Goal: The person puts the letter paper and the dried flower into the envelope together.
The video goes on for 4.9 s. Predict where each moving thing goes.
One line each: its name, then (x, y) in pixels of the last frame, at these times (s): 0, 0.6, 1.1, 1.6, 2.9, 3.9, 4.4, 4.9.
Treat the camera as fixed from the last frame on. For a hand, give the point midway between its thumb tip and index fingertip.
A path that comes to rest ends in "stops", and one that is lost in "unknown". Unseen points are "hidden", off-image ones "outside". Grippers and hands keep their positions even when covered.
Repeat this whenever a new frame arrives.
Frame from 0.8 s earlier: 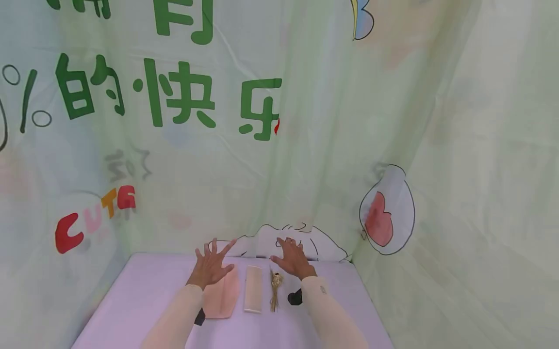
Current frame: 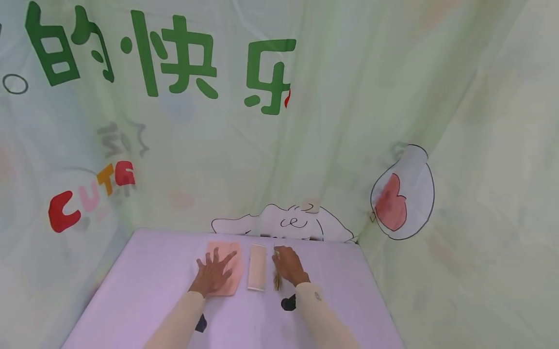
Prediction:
folded cream letter paper: (257, 268) (257, 268) (257, 268) (256, 266) (256, 266) (248, 261) (240, 264) (237, 265)
left hand: (246, 261) (241, 271) (238, 269) stops
right hand: (287, 252) (280, 260) (275, 269) (274, 271) (278, 271) (268, 265) (260, 267) (257, 269)

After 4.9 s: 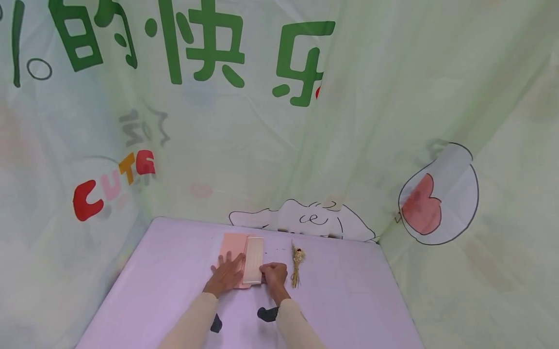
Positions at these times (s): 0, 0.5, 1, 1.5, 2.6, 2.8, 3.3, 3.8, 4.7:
right hand: (275, 266) (272, 266) (267, 266) (262, 266) (257, 264) (256, 264) (255, 264) (261, 261) (310, 240)

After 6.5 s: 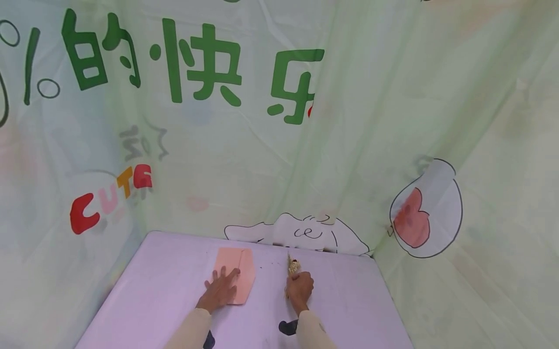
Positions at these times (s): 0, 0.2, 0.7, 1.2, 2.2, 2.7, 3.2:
small dried flower bunch: (293, 272) (290, 268) (273, 261) (250, 266) (241, 267) stops
right hand: (305, 278) (301, 274) (283, 266) (264, 271) (250, 272) stops

